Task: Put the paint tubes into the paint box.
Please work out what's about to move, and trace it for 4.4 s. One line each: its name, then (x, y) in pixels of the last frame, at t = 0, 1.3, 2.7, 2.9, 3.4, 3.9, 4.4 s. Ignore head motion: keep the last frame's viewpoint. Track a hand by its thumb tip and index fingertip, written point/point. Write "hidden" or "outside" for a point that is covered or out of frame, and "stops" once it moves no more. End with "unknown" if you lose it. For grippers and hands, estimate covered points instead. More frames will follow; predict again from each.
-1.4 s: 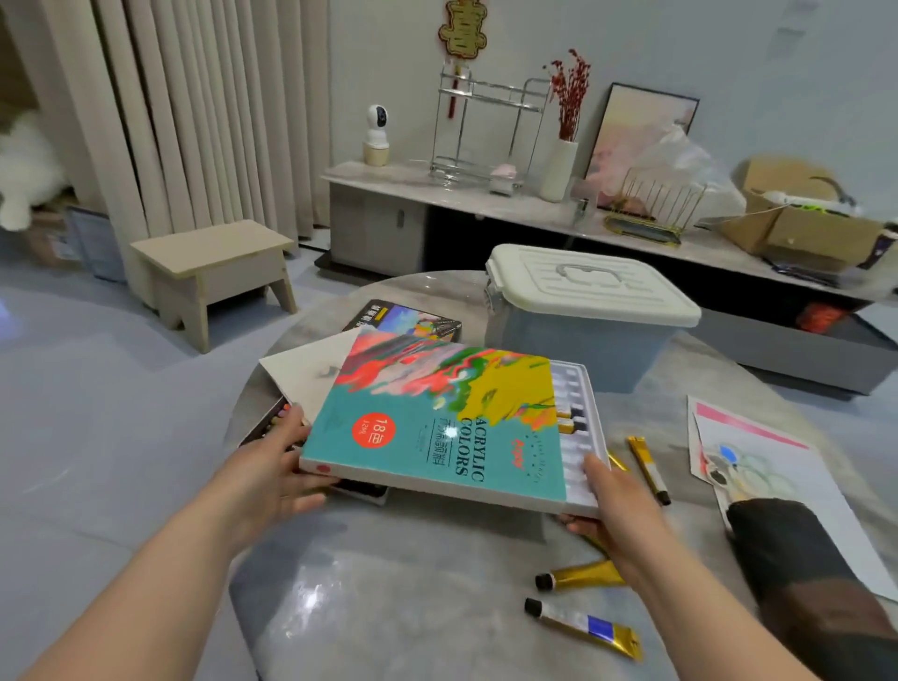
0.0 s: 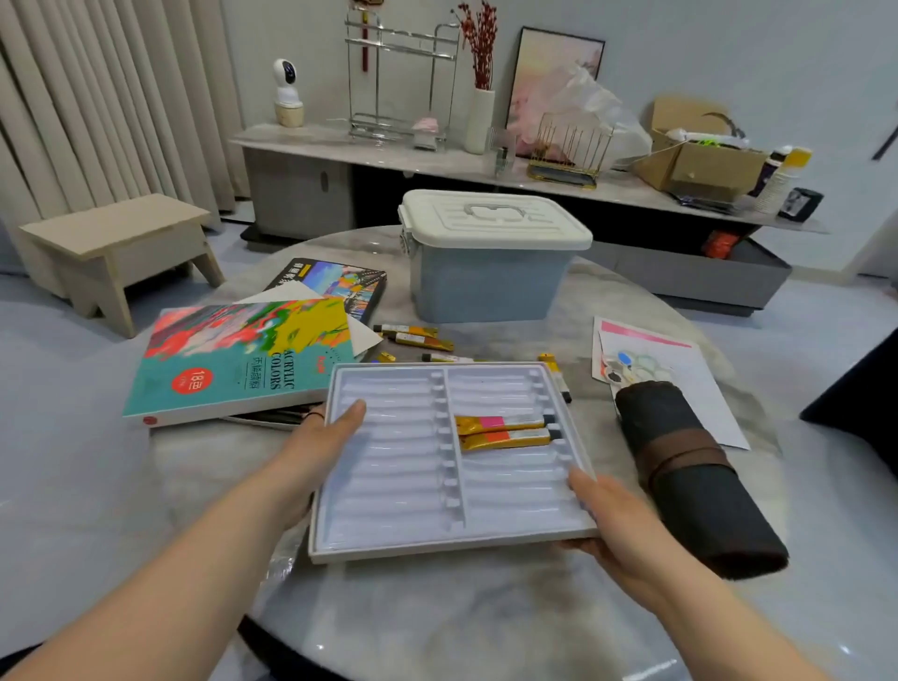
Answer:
white slotted paint tray: (452, 458) (392, 541) stops
light blue paint tube: (494, 446) (494, 446) (494, 446) (494, 446) (494, 446) (494, 446) (481, 460)
left hand: (365, 399)/(354, 397) (311, 476)/(283, 441) (457, 487)/(468, 459) (460, 485)/(467, 462) (458, 471)/(469, 458) (455, 471)/(463, 456) (414, 439)/(426, 428)
right hand: (561, 471)/(545, 477) (514, 443)/(497, 437) (490, 487)/(482, 477) (492, 486)/(480, 471) (493, 476)/(481, 477) (501, 468)/(491, 474) (460, 427)/(463, 418)

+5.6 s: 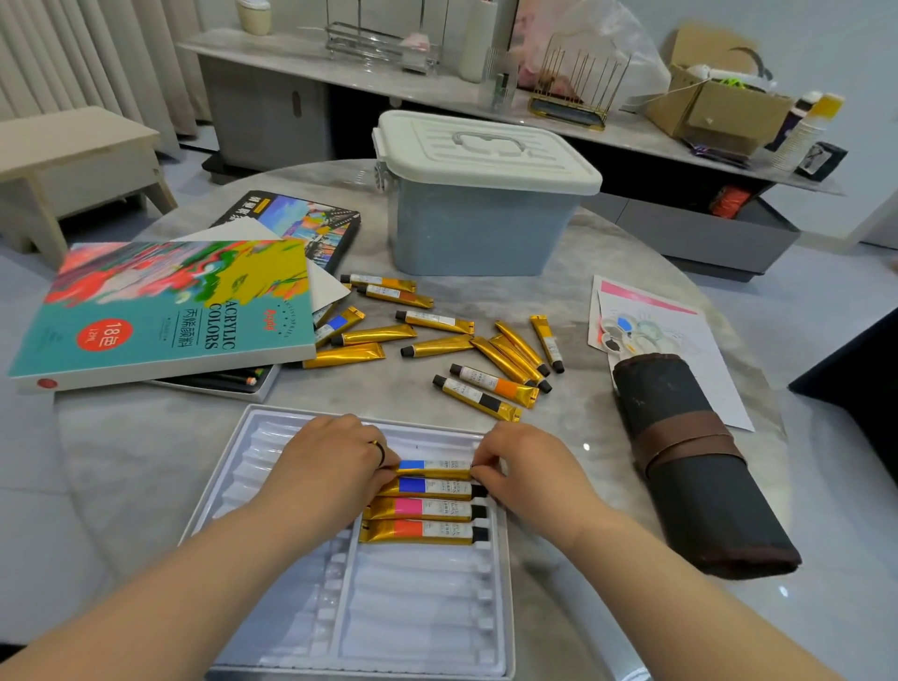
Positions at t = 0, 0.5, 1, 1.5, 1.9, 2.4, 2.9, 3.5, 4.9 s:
black paint tube: (477, 397) (477, 397) (464, 385) (431, 436) (424, 441) stops
orange paint tube: (494, 383) (494, 383) (494, 383) (494, 383) (494, 383) (494, 383) (494, 383) (490, 379) (437, 552)
left hand: (414, 446)/(426, 426) (415, 439)/(421, 409) (378, 405)/(391, 383) (423, 435)/(430, 406) (413, 441)/(419, 412) (421, 433)/(435, 397) (402, 421)/(415, 406) (387, 402)/(398, 394) (399, 627)/(408, 584)
right hand: (466, 448)/(460, 446) (478, 426)/(468, 425) (441, 373)/(436, 361) (463, 411)/(476, 413) (468, 440)/(457, 433) (471, 441)/(462, 432) (469, 431)/(465, 432) (479, 372)/(478, 357) (479, 530)/(458, 507)

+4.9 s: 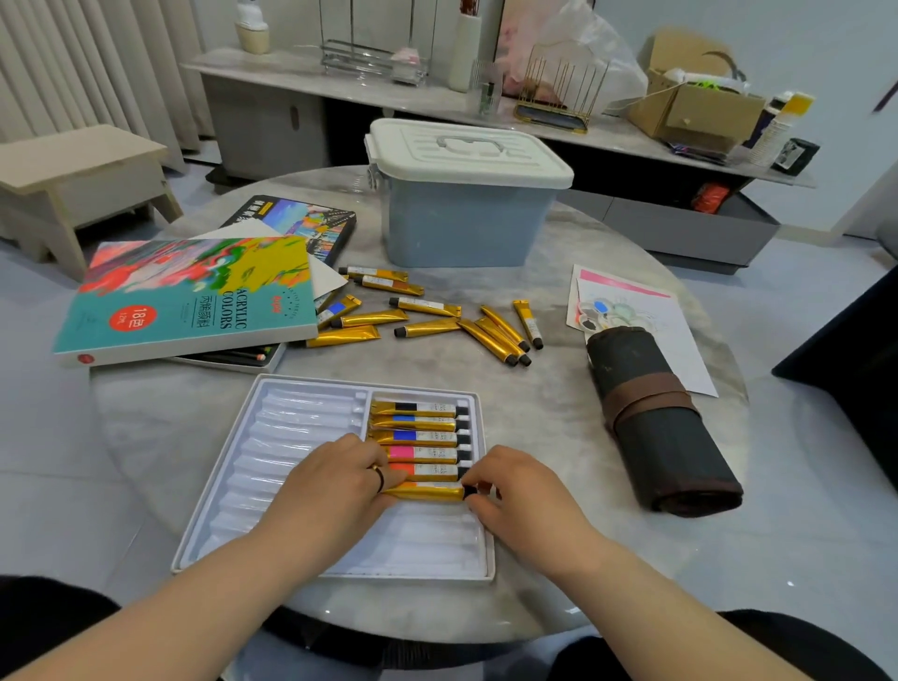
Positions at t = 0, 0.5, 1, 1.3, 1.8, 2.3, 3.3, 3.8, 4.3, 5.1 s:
white slotted paint tray: (354, 475) (354, 475) (354, 475) (354, 475) (354, 475) (354, 475) (354, 475) (361, 461) (364, 451) (363, 451)
orange paint tube: (425, 490) (418, 486) (412, 472) stops
purple paint tube: (485, 340) (485, 340) (485, 340) (485, 341) (463, 354) (421, 489) (418, 503) (416, 498) (414, 489) (414, 488)
left hand: (394, 556)/(401, 520) (410, 459)/(416, 451) (381, 403)/(394, 393) (374, 392)/(388, 384) (386, 409)/(393, 353) (420, 471)/(448, 434) (382, 536)/(359, 533) (394, 480)/(402, 469) (389, 478)/(378, 467) (368, 398)/(382, 389)
right hand: (461, 470)/(444, 456) (471, 459)/(457, 468) (494, 384)/(486, 368) (495, 348)/(500, 334) (475, 365)/(471, 375) (451, 499)/(452, 488) (463, 478)/(456, 483) (463, 479)/(457, 483) (459, 474)/(451, 480) (516, 351)/(524, 342)

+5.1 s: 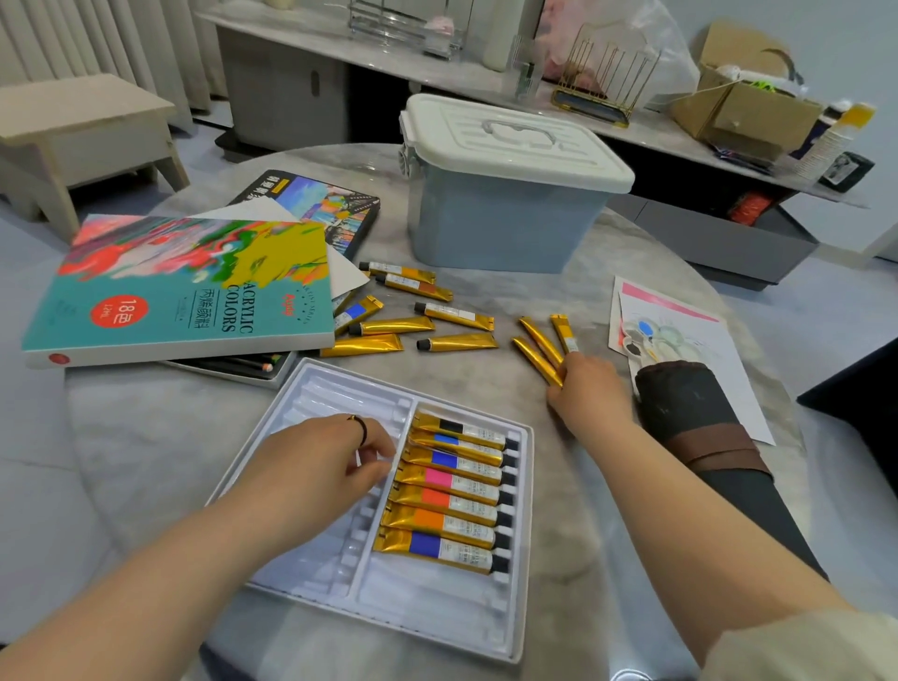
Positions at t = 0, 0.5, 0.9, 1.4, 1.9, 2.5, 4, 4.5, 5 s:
red paint tube: (539, 364) (490, 466) (453, 578) (444, 587) (444, 588) (445, 592) (463, 608) stops
gold paint tube: (543, 344) (543, 344) (543, 344) (543, 344) (543, 344) (543, 344) (549, 427) (442, 610) (444, 598)
left hand: (394, 435)/(410, 423) (433, 509)/(448, 432) (385, 634)/(398, 599) (437, 554)/(456, 496) (356, 663)/(362, 624) (410, 554)/(409, 556) (434, 492)/(433, 415) (420, 653)/(404, 648) (430, 610)/(433, 576)
right hand: (558, 379)/(564, 366) (515, 481)/(508, 503) (487, 593)/(498, 598) (483, 561)/(473, 546) (487, 562)/(471, 548) (490, 556)/(471, 556) (562, 430)/(545, 444) (466, 605)/(475, 619) (496, 578)/(479, 570)

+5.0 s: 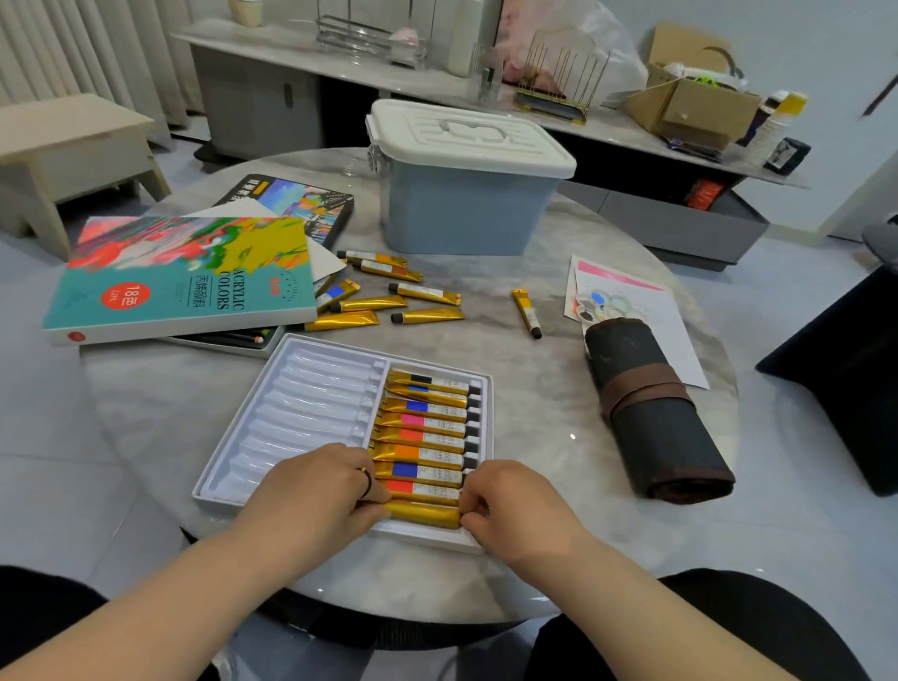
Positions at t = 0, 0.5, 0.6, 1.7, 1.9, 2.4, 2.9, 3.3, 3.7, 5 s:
gold paint tube: (420, 514) (420, 516) (420, 515) (494, 505) stops
yellow paint tube: (526, 312) (526, 312) (526, 312) (464, 310) (378, 335) (368, 374) (369, 378) (369, 379) (389, 379) (389, 379)
green paint tube: (428, 315) (428, 315) (428, 315) (428, 315) (428, 315) (428, 315) (428, 315) (428, 315) (423, 315) (393, 399)
left hand: (406, 517)/(408, 493) (388, 497)/(385, 500) (387, 493)/(386, 488) (361, 372)/(379, 360) (310, 340)/(337, 318) (335, 351)/(351, 337) (329, 399)/(336, 381) (334, 352)/(337, 344) (331, 331)/(335, 320) (342, 436)/(361, 399)
right hand: (460, 490)/(448, 490) (469, 505)/(466, 526) (478, 482)/(469, 489) (479, 308)/(476, 304) (405, 331)/(396, 324) (389, 364)/(381, 356) (391, 359)/(385, 356) (398, 358)/(394, 366) (419, 309)/(416, 303) (410, 377)/(402, 360)

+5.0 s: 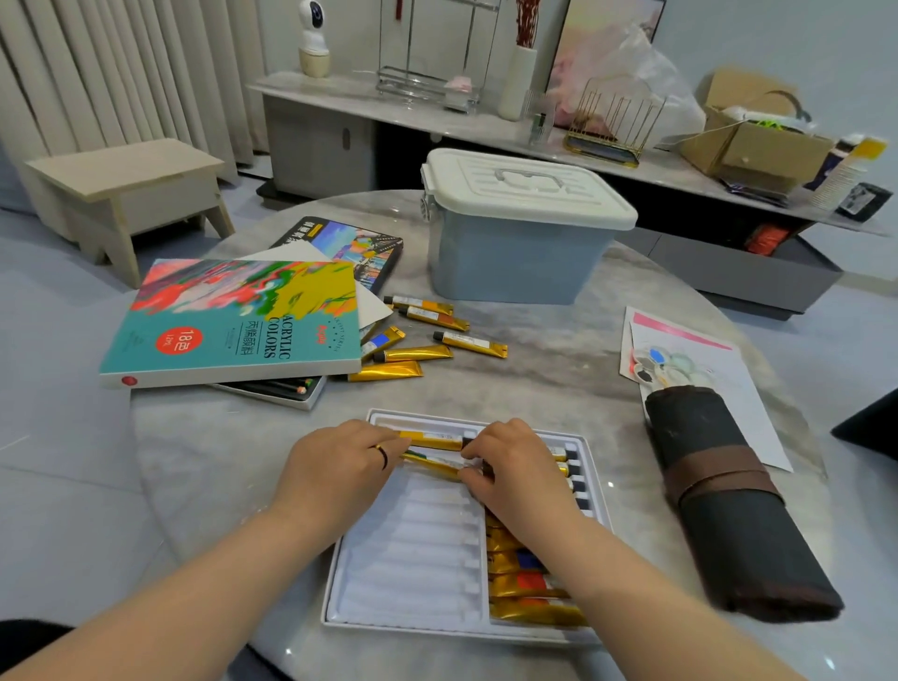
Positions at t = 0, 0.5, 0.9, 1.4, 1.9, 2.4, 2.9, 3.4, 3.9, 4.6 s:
gold paint tube: (413, 354) (413, 354) (413, 354) (413, 354) (403, 354) (439, 378) (429, 452) (427, 469) (430, 468) (423, 466)
left hand: (378, 502)/(401, 464) (394, 467)/(399, 455) (393, 504)/(406, 473) (408, 474)/(411, 446) (354, 368)/(366, 360) (403, 392)/(401, 345) (369, 514)/(383, 478) (390, 545)/(396, 495) (419, 440)/(419, 409) (370, 377)/(381, 364)
right hand: (455, 445)/(446, 422) (469, 493)/(463, 481) (469, 506)/(469, 490) (473, 460)/(463, 464) (419, 347)/(403, 334) (430, 389)/(440, 371) (468, 452)/(454, 443) (461, 473)/(458, 464) (465, 446)/(457, 443) (468, 342)/(464, 331)

